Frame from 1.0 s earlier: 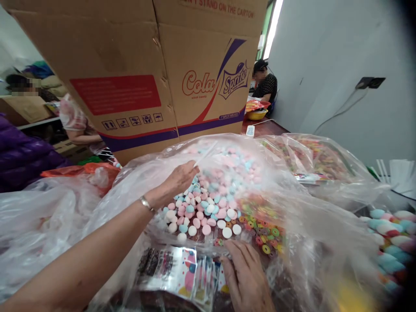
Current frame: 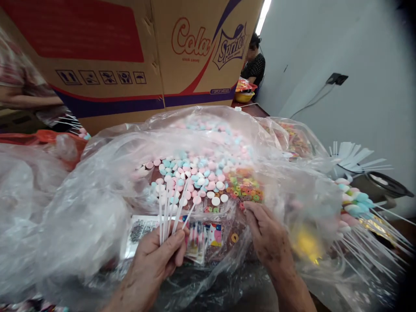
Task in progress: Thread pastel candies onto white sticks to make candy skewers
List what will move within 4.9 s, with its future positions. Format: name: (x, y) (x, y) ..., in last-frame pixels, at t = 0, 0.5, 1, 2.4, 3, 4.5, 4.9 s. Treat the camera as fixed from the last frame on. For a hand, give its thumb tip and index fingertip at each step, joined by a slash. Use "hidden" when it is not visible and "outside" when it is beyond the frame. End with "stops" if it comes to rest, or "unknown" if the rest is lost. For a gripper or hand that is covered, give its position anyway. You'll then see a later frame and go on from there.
bunch of white sticks: (169, 215) (167, 218) (162, 221) (163, 224) (166, 225) (174, 228) (186, 224)
white skewer stick: (187, 218) (186, 220) (185, 212) (183, 222) (186, 218) (193, 220) (201, 220)
left hand: (190, 228)/(187, 243) (186, 234)/(185, 249) (179, 234)/(181, 242) (179, 236)/(173, 267) (179, 235)/(172, 268) (183, 240)/(177, 270) (187, 240)/(180, 268)
right hand: (249, 211)/(242, 206) (237, 234)/(235, 239) (233, 218)/(232, 225) (230, 198)/(226, 202) (221, 201)/(214, 200) (226, 207)/(218, 206) (224, 201)/(220, 193)

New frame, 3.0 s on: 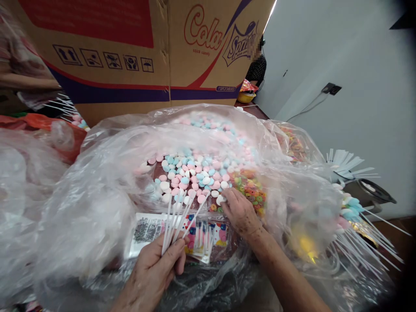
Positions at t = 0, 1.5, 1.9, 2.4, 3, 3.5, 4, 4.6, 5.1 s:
bunch of white sticks: (174, 224) (182, 226) (193, 223) (201, 221) (200, 224) (202, 226) (203, 227) (199, 224) (192, 227)
white skewer stick: (195, 217) (202, 219) (209, 219) (213, 219) (213, 221) (210, 223) (213, 219) (217, 214) (214, 216)
white round candy pair: hidden (225, 202) (230, 198) (233, 197) (232, 198) (227, 204) (224, 212) (205, 235) (204, 230)
left hand: (189, 235)/(182, 268) (193, 240)/(186, 270) (196, 239)/(189, 268) (200, 238)/(196, 263) (199, 239)/(194, 265) (199, 241)/(198, 261) (201, 243)/(197, 263) (204, 241)/(200, 260) (202, 242)/(203, 244)
right hand: (226, 200)/(219, 199) (230, 206)/(222, 205) (229, 200)/(225, 192) (235, 196)/(231, 187) (235, 196)/(231, 189) (228, 206)/(224, 195) (228, 216)/(217, 205) (213, 241)/(197, 227) (249, 214)/(245, 218)

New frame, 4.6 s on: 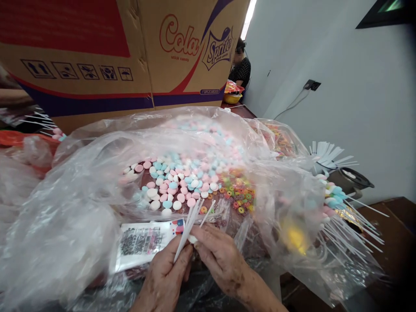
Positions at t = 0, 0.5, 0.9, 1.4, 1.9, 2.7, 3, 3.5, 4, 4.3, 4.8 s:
bunch of white sticks: (188, 228) (181, 232) (179, 233) (188, 236) (204, 240) (201, 245) (201, 239) (140, 227) (142, 227) (143, 228) (148, 229)
white skewer stick: (205, 217) (203, 218) (203, 221) (209, 226) (215, 236) (212, 243) (218, 236) (168, 217) (169, 219) stops
white round candy pair: (192, 239) (194, 234) (193, 236) (199, 241) (207, 246) (203, 252) (206, 248) (162, 227) (162, 229) stops
yellow ring candy: hidden hidden hidden hidden (229, 217) (227, 229) (215, 240) (170, 213) (170, 216) (170, 216) (173, 218)
left hand: (193, 246)/(190, 265) (191, 246)/(193, 248) (189, 249)/(190, 253) (193, 254)/(197, 252) (198, 255)/(202, 276) (194, 258)/(201, 274) (198, 253)/(205, 265) (159, 240)/(159, 243) (161, 241)/(148, 275) (160, 242)/(149, 276) (161, 243)/(159, 256)
right hand: (199, 244)/(183, 231) (239, 213)/(236, 218) (251, 209)/(245, 209) (244, 218)/(240, 222) (232, 221)/(230, 216) (228, 235)/(222, 231) (221, 231)/(214, 222) (200, 198)/(196, 199) (199, 200)/(196, 203) (193, 207)/(188, 209) (190, 208)/(183, 212)

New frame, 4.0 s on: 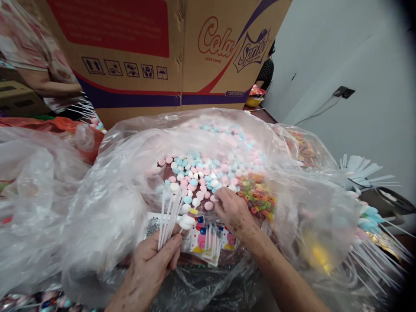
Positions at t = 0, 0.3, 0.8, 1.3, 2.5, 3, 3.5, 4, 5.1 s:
bunch of white sticks: (168, 218) (169, 219) (172, 221) (189, 224) (188, 224) (191, 225) (209, 230) (210, 230) (207, 226)
white skewer stick: (192, 214) (193, 214) (194, 215) (204, 220) (207, 219) (209, 221) (221, 227) stops
white round candy pair: (187, 223) (187, 223) (188, 224) (197, 229) (199, 228) (202, 230) (215, 236) stops
yellow ring candy: (194, 211) (194, 212) (195, 214) (204, 220) (207, 219) (209, 221) (221, 228) stops
pink round candy pair: (209, 205) (208, 206) (207, 206) (221, 199) (233, 207) (233, 208) (242, 205) (242, 208) (232, 211)
left hand: (186, 234)/(173, 265) (185, 235)/(174, 265) (185, 236)/(181, 248) (189, 241)/(193, 250) (192, 239)/(193, 253) (195, 242)/(195, 257) (208, 245)/(208, 262) (208, 245)/(210, 259) (208, 243)/(212, 245)
right hand: (218, 201)/(215, 203) (212, 206)/(207, 208) (208, 207)/(202, 210) (220, 199)/(222, 198) (237, 208)/(234, 211) (236, 211)/(232, 214) (245, 205)/(246, 202) (242, 208)/(241, 202) (235, 218)/(227, 203)

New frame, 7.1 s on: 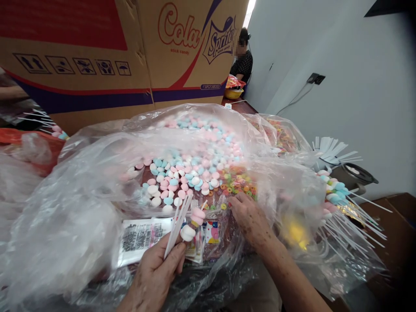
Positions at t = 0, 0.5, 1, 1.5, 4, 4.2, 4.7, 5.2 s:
bunch of white sticks: (177, 224) (177, 225) (177, 226) (186, 226) hidden (147, 234) (161, 233) (160, 235)
white skewer stick: (194, 224) (194, 225) (195, 224) (199, 226) hidden (172, 228) (185, 227) (183, 230)
white round candy pair: (188, 233) (188, 234) (189, 234) (193, 236) hidden (165, 240) (178, 240) (176, 242)
yellow ring candy: (194, 224) (194, 226) (195, 225) (199, 227) hidden (171, 231) (183, 231) (182, 233)
pink round candy pair: (198, 216) (198, 217) (199, 216) (204, 219) hidden (176, 221) (188, 222) (187, 224)
red ring candy: hidden hidden hidden (227, 206) hidden (181, 210) (194, 211) (192, 213)
white round candy pair: hidden hidden hidden hidden (208, 198) (216, 202) (218, 199) (215, 205)
left hand: (188, 243)/(183, 264) (189, 243)/(181, 270) (188, 243)/(182, 268) (190, 244)/(190, 260) unknown
right hand: (235, 207)/(228, 206) (236, 208)/(228, 209) (230, 209)/(223, 212) (231, 208)/(227, 209) (214, 201)/(206, 202) (226, 206)/(220, 210) (222, 198)/(215, 199) (218, 205)/(214, 209)

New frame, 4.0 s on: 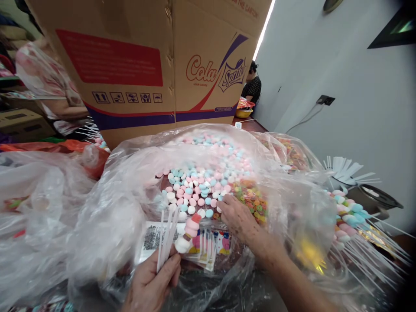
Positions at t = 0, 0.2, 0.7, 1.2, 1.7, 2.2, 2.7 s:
bunch of white sticks: hidden (169, 231) (180, 233) (180, 234) (190, 235) (203, 234) (201, 232)
white skewer stick: hidden (190, 229) (201, 230) (199, 232) (204, 232) (214, 233) (213, 230)
white round candy pair: hidden (184, 239) (195, 241) (193, 242) (197, 242) (207, 243) (206, 241)
yellow ring candy: hidden (189, 232) (199, 234) (198, 234) (202, 234) (212, 236) (211, 233)
pink round candy pair: hidden (193, 223) (203, 226) (202, 227) (207, 228) (216, 229) (216, 227)
red ring candy: hidden (197, 214) (208, 217) (207, 218) (212, 220) (222, 223) (220, 219)
white round candy pair: (220, 208) (228, 213) (230, 209) (227, 215) (231, 209) (231, 212) (225, 212)
right hand: (226, 211)/(218, 212) (237, 217)/(231, 221) (234, 208)/(227, 209) (229, 215)/(226, 219) (232, 212)/(229, 210) (231, 212)/(231, 206) (226, 215)/(221, 204)

